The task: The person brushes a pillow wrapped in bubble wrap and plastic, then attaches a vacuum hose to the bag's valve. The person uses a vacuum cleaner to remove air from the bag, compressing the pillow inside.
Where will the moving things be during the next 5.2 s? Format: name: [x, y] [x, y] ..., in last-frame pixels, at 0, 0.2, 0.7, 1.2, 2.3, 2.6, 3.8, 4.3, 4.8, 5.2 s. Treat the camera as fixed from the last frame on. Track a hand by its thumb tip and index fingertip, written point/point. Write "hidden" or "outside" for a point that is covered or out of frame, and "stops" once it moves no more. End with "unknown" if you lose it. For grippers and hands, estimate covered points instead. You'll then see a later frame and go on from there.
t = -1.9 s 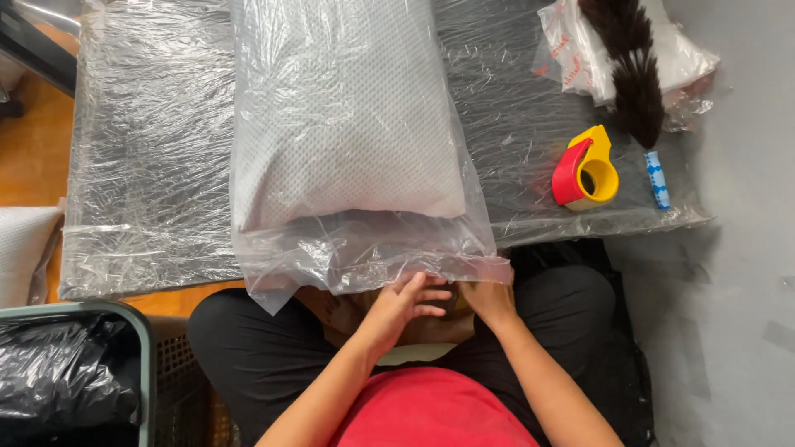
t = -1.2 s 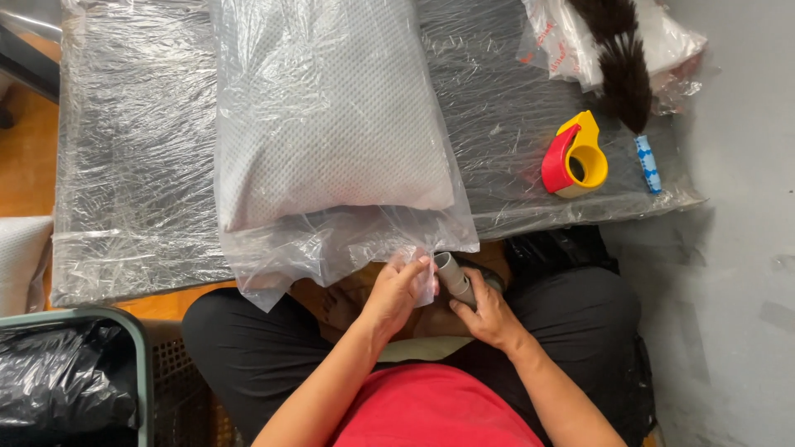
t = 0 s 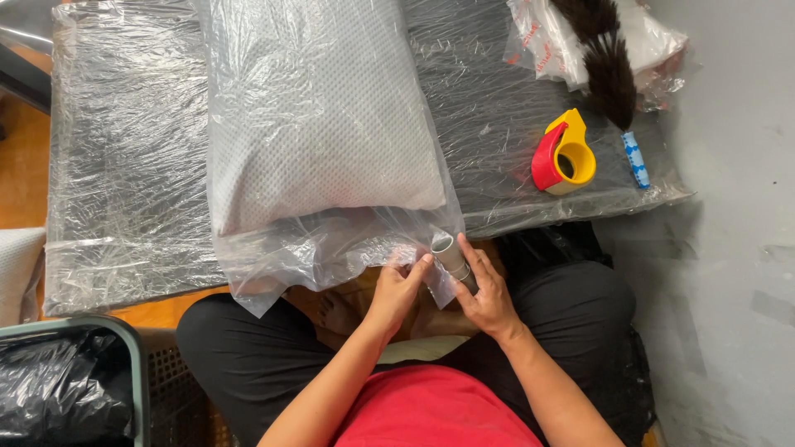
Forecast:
left hand: [436, 250]/[435, 257] [434, 252]/[431, 253] [441, 252]/[437, 254] [448, 277]/[430, 293] [431, 248]/[439, 238] [435, 253]/[443, 246] [434, 267]/[436, 255] [433, 268]/[435, 261] [431, 248]/[436, 254] [465, 293]/[463, 267]
right hand: [453, 279]/[462, 235] [451, 279]/[458, 241] [449, 280]/[452, 241] [447, 279]/[455, 240] [455, 269]/[465, 242] [461, 265]/[470, 237] [456, 267]/[472, 242] [457, 266]/[471, 233] [456, 260]/[462, 238] [444, 244]/[460, 229]

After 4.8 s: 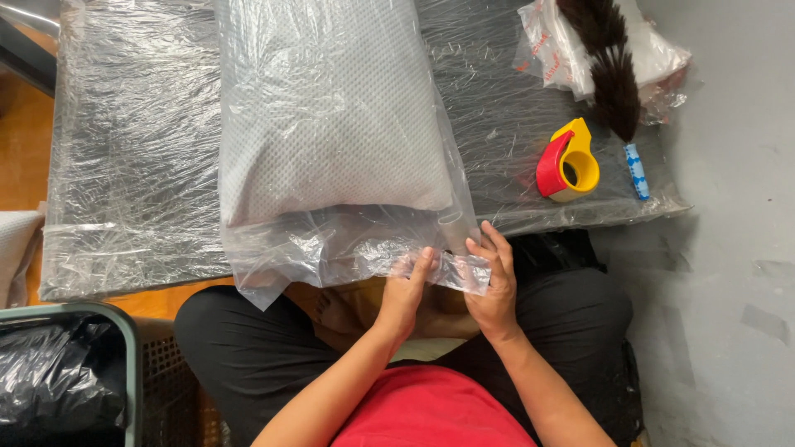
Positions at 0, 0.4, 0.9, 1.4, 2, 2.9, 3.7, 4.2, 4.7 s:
white pillow in clear plastic bag: [333, 130] [331, 128] [330, 130] [326, 129] [326, 131] [326, 127] [327, 121] [327, 112] [328, 109]
vacuum hose with grey nozzle: [462, 255] [461, 258] [443, 268] [437, 267] [432, 268] [425, 268] [427, 268] [426, 269] [432, 263]
left hand: [436, 248]/[439, 255] [466, 294]/[465, 269] [444, 285]/[450, 272] [402, 262]/[452, 250] [408, 249]/[450, 281] [403, 261]/[443, 286] [418, 251]/[421, 250] [414, 257]/[418, 258] [385, 240]/[387, 248]
right hand: [460, 261]/[467, 239] [449, 244]/[466, 230] [439, 254]/[440, 251] [438, 262]/[439, 262] [452, 234]/[454, 236] [396, 232]/[405, 241] [399, 225]/[402, 233] [399, 238]/[406, 244] [397, 227]/[403, 232]

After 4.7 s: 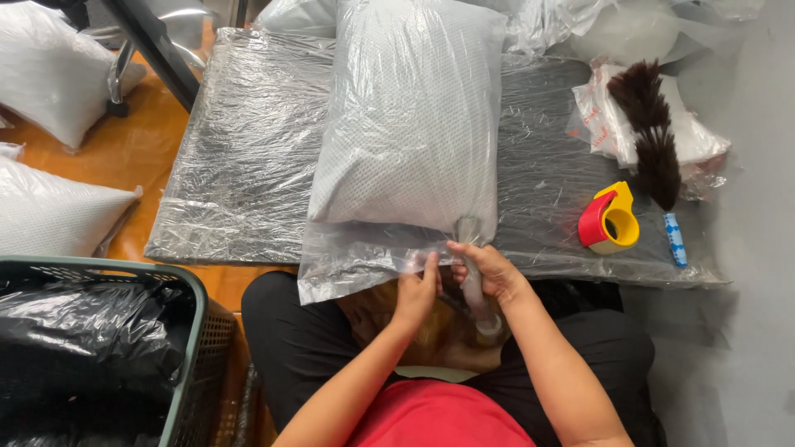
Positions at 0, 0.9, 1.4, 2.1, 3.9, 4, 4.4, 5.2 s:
white pillow in clear plastic bag: [410, 137] [412, 143] [420, 140] [385, 188] [417, 131] [419, 125] [426, 138] [432, 138]
vacuum hose with grey nozzle: [475, 283] [471, 286] [469, 284] [480, 284] [481, 295] [485, 293] [496, 303] [492, 305]
left hand: [438, 252]/[436, 262] [372, 282]/[380, 282] [260, 330]/[273, 330] outside unknown
right hand: [447, 245]/[451, 252] [445, 242]/[454, 252] [446, 240]/[460, 252] [458, 228]/[466, 239] [451, 242]/[463, 255] [454, 244]/[465, 255] [464, 259]/[473, 267] [459, 251]/[465, 264]

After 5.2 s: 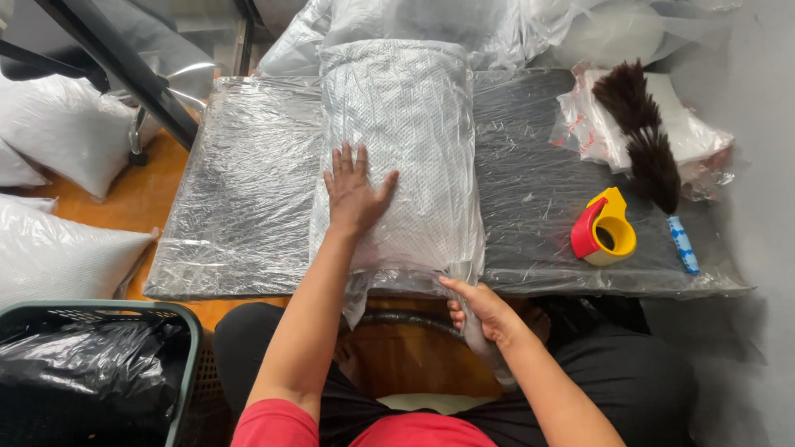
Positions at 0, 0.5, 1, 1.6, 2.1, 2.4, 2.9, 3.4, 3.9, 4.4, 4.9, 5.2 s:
left hand: [401, 173]/[363, 149] [356, 219]/[315, 198] [355, 218]/[318, 199] [355, 219]/[320, 200] [356, 221]/[322, 201] [356, 222]/[323, 201] [357, 223]/[325, 202] [359, 224]/[327, 203] [358, 225]/[312, 202] [359, 225]/[327, 205] stops
right hand: [439, 278]/[448, 290] [435, 284]/[440, 298] [431, 284]/[436, 301] [430, 285]/[435, 302] [429, 285]/[435, 304] [429, 286]/[435, 305] [428, 287]/[436, 305] [428, 293]/[438, 307] stops

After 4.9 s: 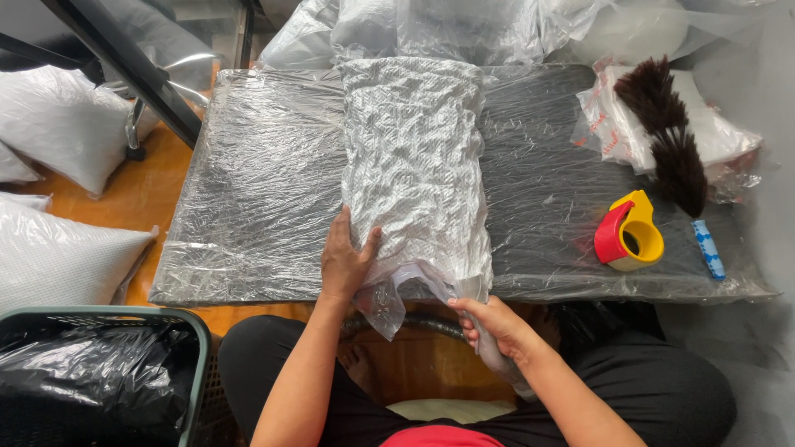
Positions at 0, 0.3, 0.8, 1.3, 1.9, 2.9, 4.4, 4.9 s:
vacuum hose with grey nozzle: [489, 346] [489, 347] [497, 346] [490, 337] [471, 315] [472, 314] [475, 304] [474, 303]
left hand: [380, 231]/[346, 208] [380, 231]/[347, 209] [380, 209]/[358, 198] [430, 94]/[399, 61] [433, 85]/[402, 100] [473, 87]/[458, 84] [405, 83]/[384, 76] [455, 83]/[424, 69]
right hand: [450, 302]/[461, 315] [449, 302]/[460, 316] [456, 303]/[473, 315] [453, 306]/[470, 317] [447, 318]/[463, 330] [450, 316]/[453, 321] [452, 307]/[471, 326] [449, 306]/[469, 324]

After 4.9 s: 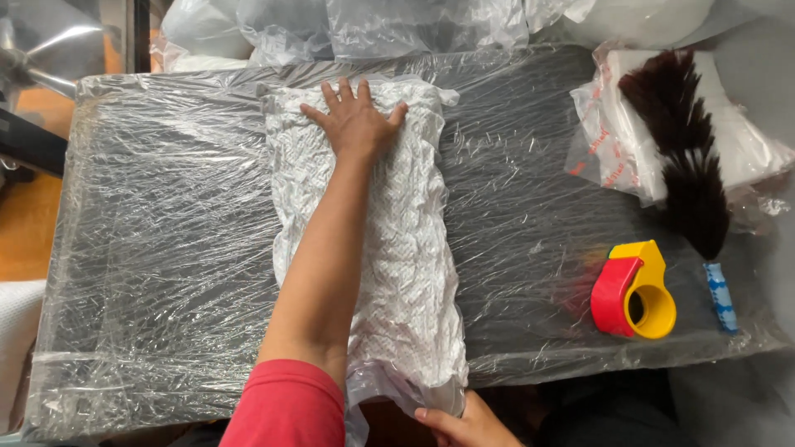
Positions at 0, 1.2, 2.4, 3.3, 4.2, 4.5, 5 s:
white pillow in clear plastic bag: [379, 242] [371, 256] [364, 256] stops
vacuum hose with grey nozzle: [445, 407] outside stops
left hand: [409, 102]/[366, 76] [371, 239]/[288, 193] [390, 258]/[302, 218] stops

